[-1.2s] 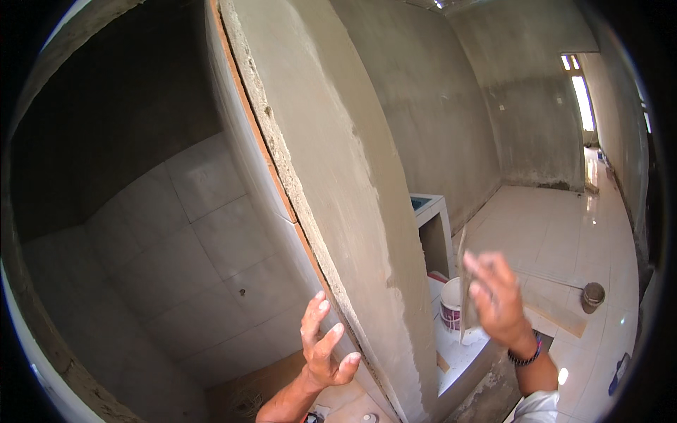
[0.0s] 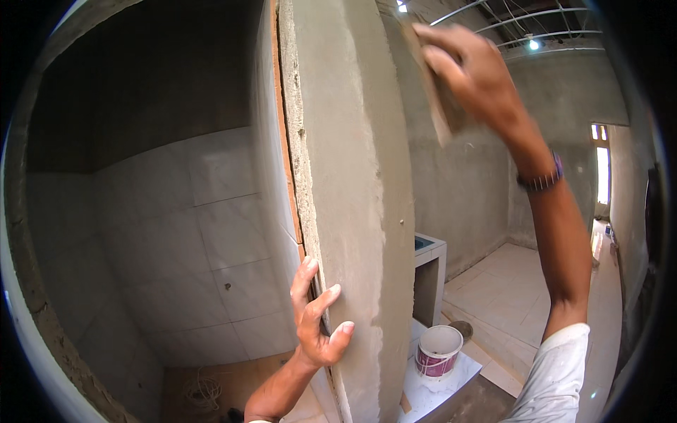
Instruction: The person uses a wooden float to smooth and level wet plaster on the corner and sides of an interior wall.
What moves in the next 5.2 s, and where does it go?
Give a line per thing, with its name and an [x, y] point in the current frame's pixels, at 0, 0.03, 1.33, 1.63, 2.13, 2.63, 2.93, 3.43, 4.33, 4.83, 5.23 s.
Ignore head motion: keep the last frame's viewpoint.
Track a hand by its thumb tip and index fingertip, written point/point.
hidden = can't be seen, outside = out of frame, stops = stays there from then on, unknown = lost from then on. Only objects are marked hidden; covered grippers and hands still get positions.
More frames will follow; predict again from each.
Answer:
wooden plastering float: [434, 82] [418, 64] [395, 48] [407, 48] [390, 54] outside [376, 23] outside [399, 21] [385, 25] [398, 138]
left hand: [348, 322]/[335, 291] [348, 323]/[336, 290] [360, 334]/[357, 306] [357, 333]/[354, 303] [358, 330]/[354, 303] [362, 330]/[360, 304] [359, 331]/[357, 304] [366, 331]/[364, 305] [371, 337]/[370, 309] [363, 336]/[363, 308] [355, 332]/[354, 309]
right hand: [437, 79]/[423, 51] [420, 47]/[405, 24] [394, 34]/[377, 20] [392, 24]/[377, 11] [383, 18]/[371, 8] outside outside outside [386, 3]/outside [382, 9]/[369, 2] [402, 114]/[389, 89]

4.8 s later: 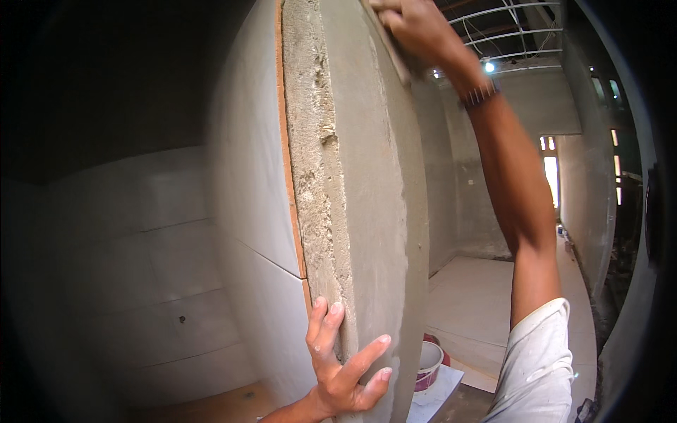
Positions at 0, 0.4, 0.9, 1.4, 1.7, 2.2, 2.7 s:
wooden plastering float: [389, 40] [403, 156] [379, 24] [400, 229] [406, 235] [398, 225] [402, 185]
left hand: [384, 368]/[381, 340] [373, 366]/[369, 342] [372, 374]/[368, 347] [366, 372]/[361, 347] [370, 370]/[366, 346] [365, 371]/[358, 344] [369, 367]/[366, 342]
right hand: [392, 23]/[376, 14] [409, 132]/[397, 105] [397, 3]/[399, 3] [415, 245]/[400, 212] [412, 234]/[400, 200] [410, 216]/[401, 179] [402, 211]/[394, 166]

